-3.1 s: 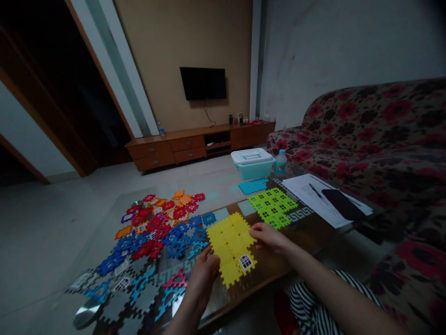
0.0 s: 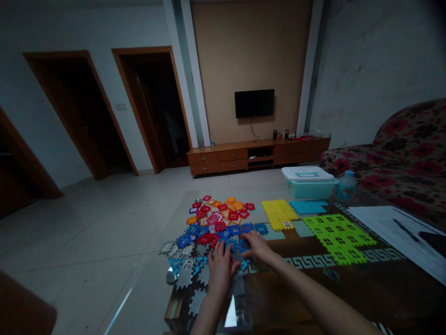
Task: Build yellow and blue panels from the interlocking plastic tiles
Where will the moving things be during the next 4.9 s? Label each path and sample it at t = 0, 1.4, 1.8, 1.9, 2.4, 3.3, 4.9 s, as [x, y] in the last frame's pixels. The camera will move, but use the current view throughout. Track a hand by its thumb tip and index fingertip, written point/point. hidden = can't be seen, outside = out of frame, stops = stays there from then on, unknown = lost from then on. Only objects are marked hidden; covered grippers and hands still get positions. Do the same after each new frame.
blue interlocking tile: [240, 246] [269, 272] [271, 272] [272, 276] [261, 269] [261, 271] hidden
blue interlocking tile: [261, 228] [260, 229] [264, 243] [273, 256] [288, 270] [275, 274] hidden
blue interlocking tile: hidden hidden hidden hidden hidden [235, 232] [226, 236]
left hand: [231, 262]/[231, 245] [210, 249]/[209, 241] [270, 287]/[271, 265] [269, 288]/[270, 267] [261, 279]/[259, 255] [262, 284]/[262, 250] [263, 289]/[270, 266]
right hand: [245, 258]/[241, 238] [264, 240]/[258, 232] [265, 247]/[264, 240] [279, 263]/[273, 249] [294, 287]/[284, 261] [277, 271]/[270, 262] [229, 240]/[227, 234]

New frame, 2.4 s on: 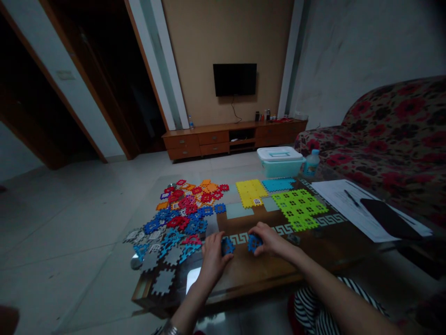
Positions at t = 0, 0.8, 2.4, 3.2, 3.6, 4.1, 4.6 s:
blue interlocking tile: [254, 243] [241, 247] hidden [235, 247] [236, 248] hidden hidden
blue interlocking tile: hidden [203, 215] [194, 220] [245, 246] stops
blue interlocking tile: [220, 208] [220, 208] [220, 208] [220, 208] [220, 208] [220, 208] [228, 214]
left hand: [226, 255]/[226, 233] [227, 259]/[229, 229] [226, 263]/[234, 242] [234, 257]/[238, 247] [234, 257]/[239, 249] [233, 253]/[239, 252] [231, 254]/[237, 254]
right hand: [255, 256]/[249, 236] [242, 245]/[235, 239] [197, 223]/[195, 218] [247, 243]/[244, 238] [250, 240]/[247, 236] [233, 223]/[233, 223] [227, 216]/[229, 213]

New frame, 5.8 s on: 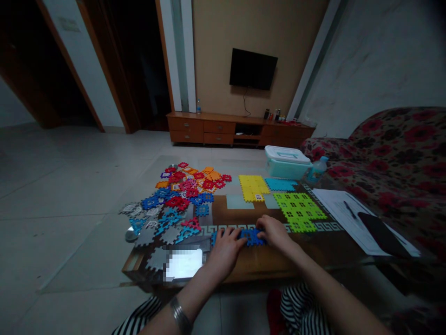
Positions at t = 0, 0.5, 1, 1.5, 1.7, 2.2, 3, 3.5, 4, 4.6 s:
blue interlocking tile: [215, 238] [215, 241] [214, 242] [214, 238] [214, 238] [215, 236] [219, 225] hidden hidden [220, 227]
blue interlocking tile: [245, 237] [245, 237] [245, 237] [246, 237] [247, 237] [246, 238] [238, 232] [233, 229] [233, 229] [239, 224]
blue interlocking tile: [203, 211] [203, 211] [216, 212] [279, 237] [275, 236] [273, 236] hidden hidden hidden [270, 224]
blue interlocking tile: [207, 198] [207, 198] [207, 198] [207, 198] [207, 198] [207, 198] [207, 198] [211, 201] [216, 203] [237, 222]
left hand: [240, 246]/[248, 241] [239, 248]/[247, 244] [238, 250]/[245, 246] [233, 244]/[247, 242] [234, 244]/[248, 242] [234, 244]/[248, 242] [236, 232]/[242, 229] [223, 239]/[228, 224] [222, 236]/[226, 215] [217, 245]/[220, 214]
right hand: [261, 237]/[257, 231] [215, 214]/[215, 213] [216, 217]/[217, 209] [274, 237]/[268, 231] [270, 234]/[264, 229] [270, 234]/[263, 230] [231, 208]/[226, 201] unknown

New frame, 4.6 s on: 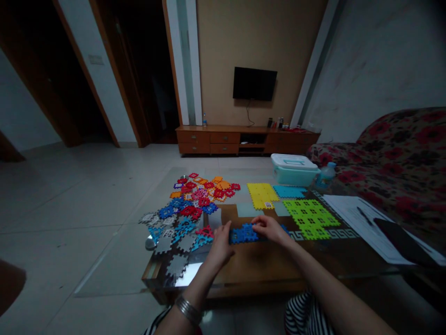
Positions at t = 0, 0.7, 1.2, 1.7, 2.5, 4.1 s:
blue interlocking tile: [249, 230] [238, 254] [237, 254] [240, 259] [242, 252] [238, 252]
blue interlocking tile: [209, 208] [209, 208] [209, 208] [207, 211] [258, 249] [249, 251]
left hand: [231, 253]/[232, 222] [234, 257]/[236, 236] [231, 257]/[234, 231] unknown
right hand: [249, 230]/[250, 227] [242, 247]/[240, 244] [240, 243]/[240, 242] [206, 216]/[212, 207] [254, 247]/[249, 240] [252, 262]/[248, 244]

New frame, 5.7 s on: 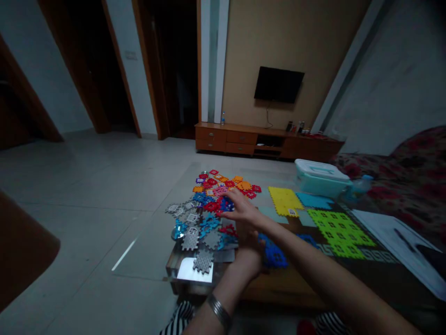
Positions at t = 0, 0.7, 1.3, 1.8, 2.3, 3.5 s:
blue interlocking tile: [275, 256] [291, 258] [283, 248] [291, 261] [291, 254] [292, 255]
left hand: [270, 273]/[266, 246] [278, 265]/[279, 243] [273, 249]/[270, 234] [280, 262]/[279, 241] [280, 265]/[279, 242] [280, 263]/[289, 253]
right hand: [224, 214]/[221, 201] [293, 253]/[293, 243] [289, 259]/[281, 245] [298, 278]/[286, 253] [297, 267]/[292, 249] [299, 263]/[293, 258]

